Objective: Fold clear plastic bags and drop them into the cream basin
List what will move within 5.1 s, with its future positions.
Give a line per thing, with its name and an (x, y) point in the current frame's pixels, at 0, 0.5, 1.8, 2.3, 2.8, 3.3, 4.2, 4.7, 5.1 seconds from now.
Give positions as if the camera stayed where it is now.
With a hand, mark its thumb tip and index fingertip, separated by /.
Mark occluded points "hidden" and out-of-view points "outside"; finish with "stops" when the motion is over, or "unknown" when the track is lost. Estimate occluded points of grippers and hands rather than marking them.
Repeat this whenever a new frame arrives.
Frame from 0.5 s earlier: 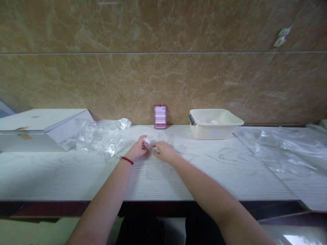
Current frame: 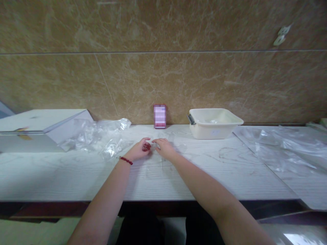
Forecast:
clear plastic bag: (159, 151) (159, 151) (159, 151) (160, 151) (161, 151) (167, 150) (170, 150) stops
left hand: (150, 152)/(151, 141) (147, 149)/(148, 146) (149, 150)/(150, 146) (148, 151)/(149, 146) (147, 148)/(148, 144) (154, 148)/(156, 144) (170, 142)/(172, 142) (168, 150)/(169, 145) (165, 151)/(167, 147)
right hand: (157, 148)/(152, 142) (158, 148)/(154, 149) (162, 147)/(159, 148) (160, 149)/(159, 146) (172, 138)/(170, 136) (184, 147)/(184, 148) (174, 147)/(173, 144) (175, 145)/(172, 144) (178, 157)/(174, 149)

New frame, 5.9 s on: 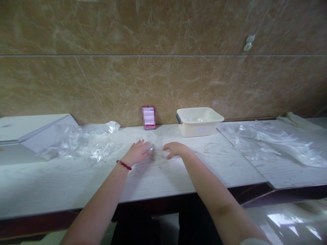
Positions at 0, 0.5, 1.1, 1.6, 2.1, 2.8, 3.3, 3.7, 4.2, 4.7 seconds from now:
clear plastic bag: (158, 151) (151, 152) (151, 152) (151, 152) (151, 152) (153, 157) (151, 157) (150, 150) (152, 146) (153, 147)
left hand: (149, 151)/(148, 143) (144, 158)/(143, 148) (142, 155)/(144, 147) (140, 153)/(145, 147) (135, 163)/(140, 155) (138, 175)/(142, 173) (134, 164)/(134, 167) (139, 159)/(140, 157) (143, 147)/(141, 147) (144, 148)/(143, 141)
right hand: (168, 160)/(163, 150) (160, 151)/(158, 147) (150, 157)/(148, 149) (149, 160)/(149, 149) (170, 180)/(166, 173) (171, 168)/(167, 167) (164, 173)/(156, 163) (159, 153)/(157, 155) (161, 142)/(162, 144) (163, 146)/(160, 138)

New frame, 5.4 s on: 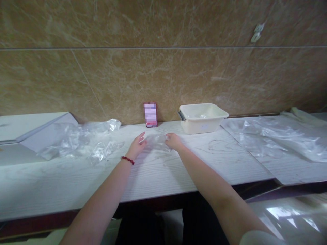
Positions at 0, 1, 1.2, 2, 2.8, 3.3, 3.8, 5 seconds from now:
clear plastic bag: (156, 143) (157, 142) (157, 140) (159, 140) (161, 140) (163, 139) (163, 140) (166, 139)
left hand: (148, 142)/(146, 133) (148, 138)/(145, 134) (148, 137)/(145, 133) (150, 139)/(150, 130) (162, 148)/(161, 141) (165, 149)/(163, 140) stops
right hand: (167, 142)/(166, 136) (169, 137)/(165, 133) (170, 137)/(164, 132) (167, 138)/(166, 134) (168, 136)/(168, 130) (169, 137)/(171, 131) (164, 139)/(166, 133) (181, 140)/(178, 135)

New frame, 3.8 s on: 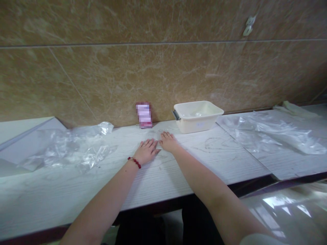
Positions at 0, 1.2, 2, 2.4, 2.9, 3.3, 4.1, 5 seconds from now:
left hand: (159, 150)/(157, 142) (161, 150)/(158, 140) (166, 155)/(165, 144) (167, 155)/(166, 145) (167, 156)/(167, 146) (167, 156)/(169, 146) (166, 146)/(162, 146) (167, 148)/(166, 148)
right hand: (159, 140)/(161, 134) (177, 140)/(173, 135) (170, 134)/(167, 128) (169, 133)/(164, 128) (170, 134)/(167, 129) (168, 133)/(165, 129) (172, 139)/(167, 140) (171, 140)/(163, 139)

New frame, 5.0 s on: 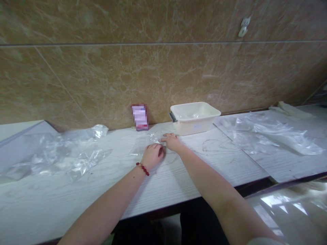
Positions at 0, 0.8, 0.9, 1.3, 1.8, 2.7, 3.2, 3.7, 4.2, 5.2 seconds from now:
left hand: (163, 151)/(163, 151) (156, 160)/(156, 147) (154, 158)/(156, 148) (148, 157)/(151, 151) (152, 157)/(153, 148) (142, 141)/(146, 137) (142, 148)/(145, 143) (140, 146)/(141, 137) (139, 143)/(143, 140) (141, 147)/(141, 138)
right hand: (167, 143)/(160, 141) (162, 145)/(158, 140) (162, 145)/(158, 140) (162, 146)/(158, 140) (161, 152)/(159, 153) (155, 143)/(155, 144) (156, 143)/(154, 141) (159, 143)/(159, 143) (160, 142)/(159, 142) (155, 145)/(157, 144)

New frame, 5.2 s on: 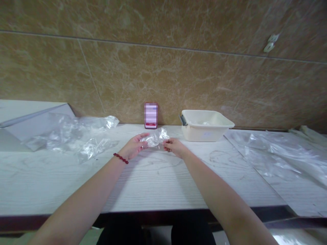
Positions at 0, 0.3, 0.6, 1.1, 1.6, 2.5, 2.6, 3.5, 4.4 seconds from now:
clear plastic bag: (155, 140) (155, 139) (155, 140) (156, 145) (153, 150) (155, 149) (155, 150) (161, 158) (196, 116)
left hand: (149, 143)/(150, 134) (149, 143)/(149, 134) (149, 145)/(151, 136) (149, 151)/(152, 139) (151, 154)/(157, 144) (147, 155)/(153, 143) (147, 155)/(154, 143) (148, 158)/(156, 147) (149, 151)/(156, 146)
right hand: (162, 144)/(163, 144) (162, 144)/(163, 145) (164, 141)/(165, 141) (168, 142)/(169, 141) (153, 150)/(151, 143) (159, 154)/(163, 144) (161, 150)/(165, 141) (163, 156)/(165, 157) (201, 114)/(204, 114)

